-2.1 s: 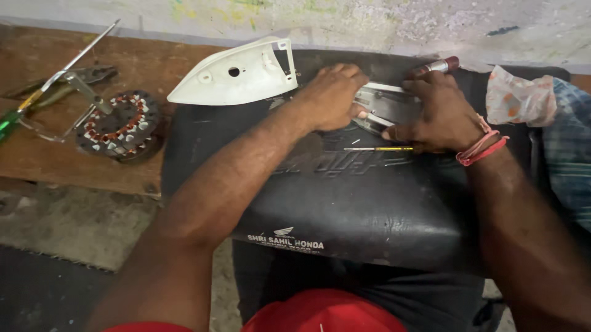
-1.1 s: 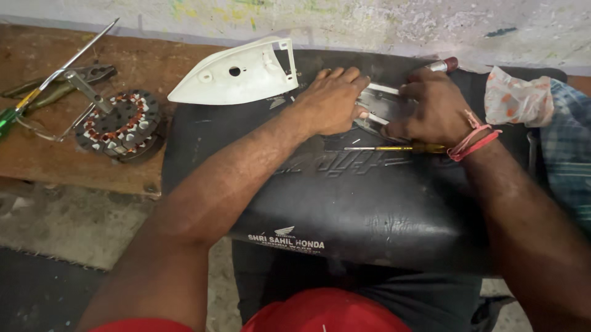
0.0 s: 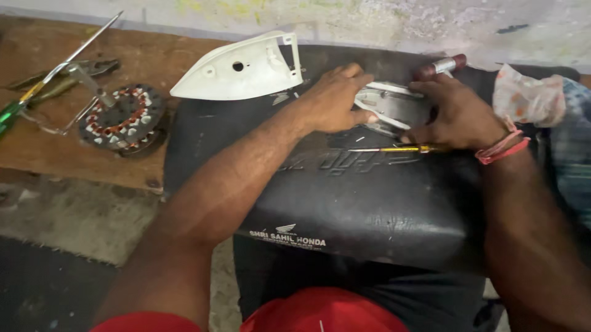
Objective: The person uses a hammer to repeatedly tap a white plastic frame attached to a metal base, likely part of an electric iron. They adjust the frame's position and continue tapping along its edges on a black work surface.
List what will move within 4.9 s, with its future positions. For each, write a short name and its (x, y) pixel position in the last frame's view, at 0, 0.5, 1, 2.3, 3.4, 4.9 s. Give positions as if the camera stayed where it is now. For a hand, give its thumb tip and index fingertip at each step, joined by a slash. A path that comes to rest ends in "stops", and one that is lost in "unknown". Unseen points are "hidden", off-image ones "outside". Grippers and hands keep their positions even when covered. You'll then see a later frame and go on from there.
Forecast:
left hand: (371, 120)/(370, 75) (356, 124)/(370, 74) (354, 114)/(360, 86) (363, 114)/(358, 94) (372, 93)/(374, 88) (382, 95)/(382, 89)
right hand: (407, 142)/(412, 87) (414, 137)/(408, 85) (408, 139)/(403, 87) (378, 139)/(384, 116) (369, 133)/(387, 124) (391, 127)/(421, 77)

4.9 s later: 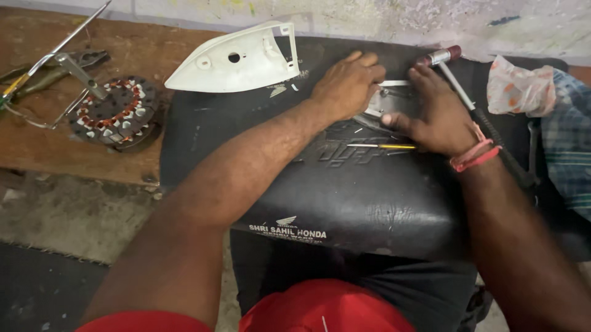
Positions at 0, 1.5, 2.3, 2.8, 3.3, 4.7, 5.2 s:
metal iron base with white frame: (386, 101) (390, 106) (391, 107) (389, 108) (387, 107) (387, 109) (372, 104)
left hand: (376, 88)/(376, 82) (373, 91)/(377, 78) (373, 85)/(374, 76) (371, 85)/(373, 75) (375, 89)/(372, 78) (371, 96)/(373, 91) (348, 76)/(356, 64)
right hand: (386, 120)/(414, 70) (404, 86)/(411, 76) (395, 89)/(413, 73) (400, 84)/(412, 76) (391, 91)/(411, 78) (407, 105)/(408, 94) (384, 113)/(383, 86)

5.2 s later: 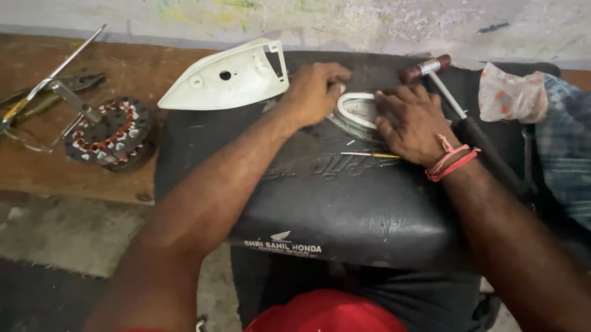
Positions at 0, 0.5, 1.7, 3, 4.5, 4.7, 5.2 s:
metal iron base with white frame: (368, 113) (365, 112) (371, 107) (383, 110) stops
red-headed hammer: (458, 110) (458, 110) (458, 110) (444, 75) (425, 93) (424, 95) (431, 98)
left hand: (342, 85)/(350, 74) (347, 99)/(340, 99) (352, 119)/(367, 76) (375, 135)/(372, 65) (375, 133)/(372, 75) stops
right hand: (380, 121)/(378, 94) (380, 125)/(378, 97) (372, 131)/(391, 91) (443, 95)/(440, 58) (431, 108)/(424, 79) (430, 109)/(423, 78) (432, 115)/(426, 87)

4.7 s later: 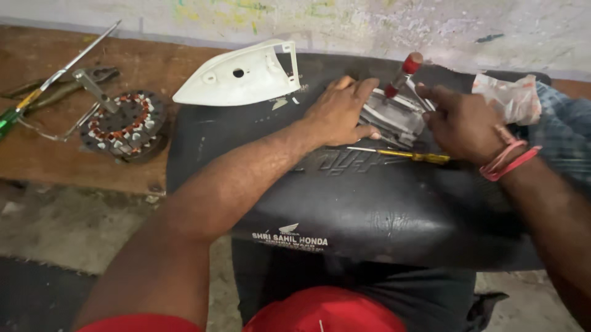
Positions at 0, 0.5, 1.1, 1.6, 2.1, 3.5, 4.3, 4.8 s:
metal iron base with white frame: (385, 113) (385, 114) (388, 114) (389, 113) (389, 112) (383, 112) (364, 108) (365, 105)
red-headed hammer: (423, 101) (430, 104) (445, 95) (440, 108) (447, 105) (480, 127) (456, 95) (462, 92)
left hand: (375, 136)/(372, 81) (377, 134)/(374, 80) (377, 136)/(377, 90) (376, 135)/(377, 90) (376, 135)/(377, 89) (349, 81)/(346, 78) (351, 96)/(359, 77) (357, 92)/(369, 80)
right hand: (428, 114)/(422, 84) (431, 120)/(425, 93) (443, 120)/(439, 91) (445, 126)/(438, 100) (454, 123)/(447, 96) (405, 106)/(414, 91) (439, 92)/(458, 88) (471, 104)/(472, 96)

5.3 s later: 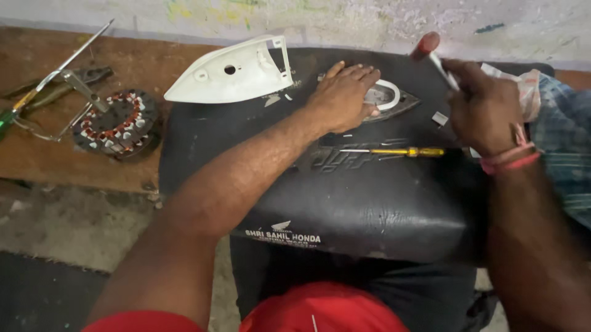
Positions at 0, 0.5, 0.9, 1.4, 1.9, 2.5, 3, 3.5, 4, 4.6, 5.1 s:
metal iron base with white frame: (377, 98) (378, 97) (375, 99) (379, 97) (376, 98) (373, 99) (373, 98) (368, 98) (372, 99) (366, 97) (360, 99)
red-headed hammer: (451, 80) (422, 104) (420, 100) (429, 91) (421, 113) (421, 111) (420, 98) (405, 118) (411, 118) (421, 119) (389, 105)
left hand: (376, 112)/(376, 71) (376, 115)/(375, 74) (376, 114)/(373, 76) (375, 113)/(374, 74) (375, 113)/(375, 74) (356, 109)/(374, 75) (360, 110)/(375, 75) (362, 112)/(376, 75) (361, 110)/(376, 72) (342, 109)/(356, 73) (337, 109)/(356, 75)
right hand: (450, 94)/(450, 69) (429, 114)/(414, 90) (428, 109)/(412, 84) (432, 108)/(424, 79) (429, 129)/(417, 100) (431, 130)/(424, 97) (426, 120)/(421, 85) (411, 131)/(398, 105) (424, 127)/(413, 94) (431, 135)/(421, 105) (404, 123)/(392, 91)

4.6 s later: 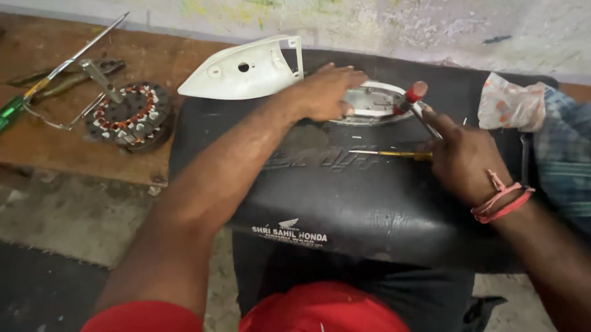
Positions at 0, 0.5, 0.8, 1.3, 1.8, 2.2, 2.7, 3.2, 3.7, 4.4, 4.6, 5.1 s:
metal iron base with white frame: (371, 101) (366, 103) (366, 103) (368, 101) (371, 102) (372, 101) (375, 101) (382, 103) (377, 107) (376, 98) (378, 92) (376, 88)
red-headed hammer: (428, 124) hidden (387, 105) (406, 124) (421, 119) (421, 122) (449, 114) (463, 102) (500, 126) stops
left hand: (347, 112)/(362, 78) (343, 112)/(362, 79) (344, 111)/(364, 78) (343, 111)/(361, 77) (364, 111)/(359, 78) (362, 112)/(357, 80) (364, 112)/(363, 79) (367, 120)/(383, 83) (351, 114)/(395, 85) (368, 97)/(364, 64) (376, 129)/(369, 102) (374, 126)/(365, 106)
right hand: (435, 141)/(426, 111) (409, 129)/(399, 96) (405, 130)/(394, 101) (422, 140)/(413, 109) (422, 138)/(412, 107) (427, 132)/(418, 103) (448, 123)/(446, 101) (470, 114)/(471, 107) (411, 126)/(419, 116) (427, 109)/(429, 94) (424, 94)/(426, 77) (391, 78)/(406, 73)

